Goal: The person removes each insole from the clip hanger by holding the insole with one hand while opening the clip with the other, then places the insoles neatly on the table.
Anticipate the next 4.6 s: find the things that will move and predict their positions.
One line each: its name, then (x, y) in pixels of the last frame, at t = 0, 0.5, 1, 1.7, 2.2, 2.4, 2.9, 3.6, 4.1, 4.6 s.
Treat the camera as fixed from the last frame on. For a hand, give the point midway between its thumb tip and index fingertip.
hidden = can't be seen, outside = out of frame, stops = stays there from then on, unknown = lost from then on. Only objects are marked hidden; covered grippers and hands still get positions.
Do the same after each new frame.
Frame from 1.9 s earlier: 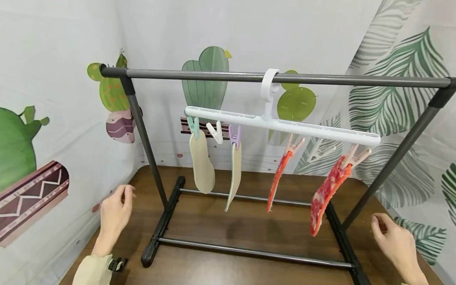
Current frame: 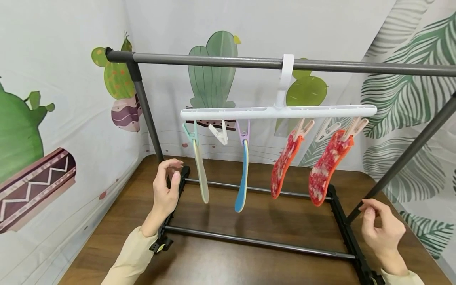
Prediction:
blue and beige insole: (202, 172) (202, 172) (202, 172) (202, 172) (213, 202) (220, 208) (223, 209) (232, 211) (234, 213) (242, 218)
left hand: (180, 166) (183, 153) (184, 145) (192, 158) (201, 170) (209, 172) (217, 172) (227, 176) (237, 180) (244, 185)
right hand: (373, 204) (356, 205) (344, 208) (335, 207) (326, 208) (323, 210) (314, 215) (282, 226) (259, 225) (250, 224)

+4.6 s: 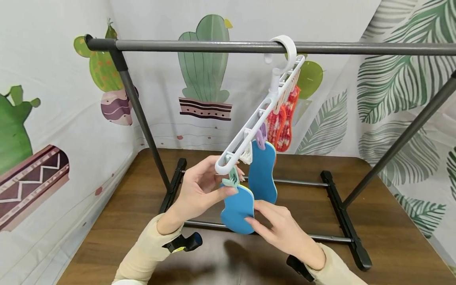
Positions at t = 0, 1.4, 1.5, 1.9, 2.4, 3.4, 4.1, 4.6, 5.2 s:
blue and beige insole: (239, 209) (234, 212) (235, 213) (233, 217) (233, 223) (231, 227) (235, 232) (230, 235) (224, 237)
left hand: (238, 178) (234, 169) (233, 168) (231, 168) (229, 169) (227, 168) stops
right hand: (246, 215) (244, 214) (243, 215) (242, 219) (239, 220) (235, 221) (239, 223) (237, 231) (233, 237)

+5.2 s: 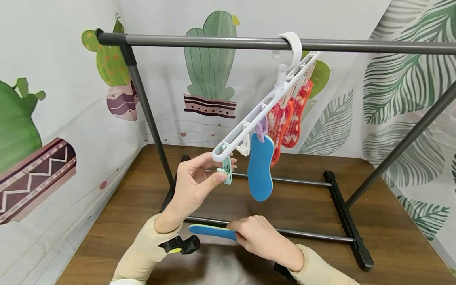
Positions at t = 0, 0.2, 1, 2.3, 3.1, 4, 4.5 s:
blue and beige insole: (228, 234) (229, 234) (222, 239) (228, 245) (225, 243) (224, 241) (222, 240)
right hand: (237, 234) (234, 234) (231, 240) (226, 258) (223, 258) (221, 256) (218, 255)

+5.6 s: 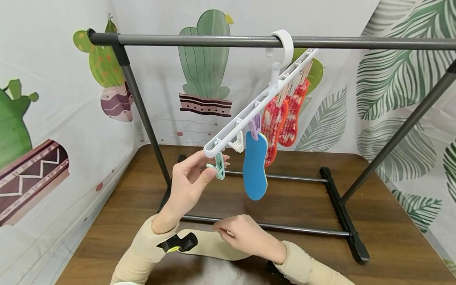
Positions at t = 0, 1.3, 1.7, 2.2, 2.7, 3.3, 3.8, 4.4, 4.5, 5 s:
left hand: (221, 161) (213, 154) (210, 151) (207, 149) (210, 153) (215, 160) (233, 177) (229, 152) (231, 147) (240, 135)
right hand: (217, 231) (253, 183) (261, 175) (263, 162) (257, 166) stops

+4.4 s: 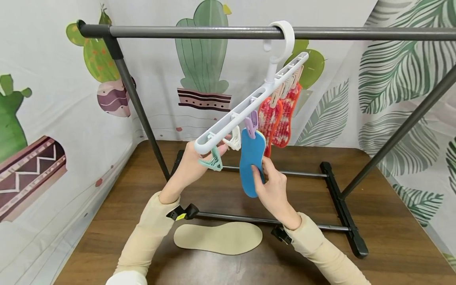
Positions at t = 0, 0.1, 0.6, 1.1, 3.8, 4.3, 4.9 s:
blue and beige insole: (252, 162) (252, 162) (251, 162) (249, 164) (259, 172) (264, 174) (268, 179)
left hand: (227, 148) (229, 143) (237, 131) unknown
right hand: (255, 163) (255, 163) (255, 164) (252, 165) (264, 172) (268, 175) (275, 182)

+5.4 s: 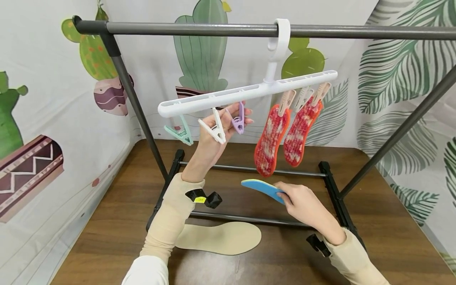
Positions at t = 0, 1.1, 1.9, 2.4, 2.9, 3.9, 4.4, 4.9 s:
blue and beige insole: (269, 190) (283, 224) (292, 237) (294, 243) (296, 246) stops
right hand: (278, 194) (287, 226) (297, 239) (298, 250) (299, 252) (291, 240) (288, 213) (287, 189)

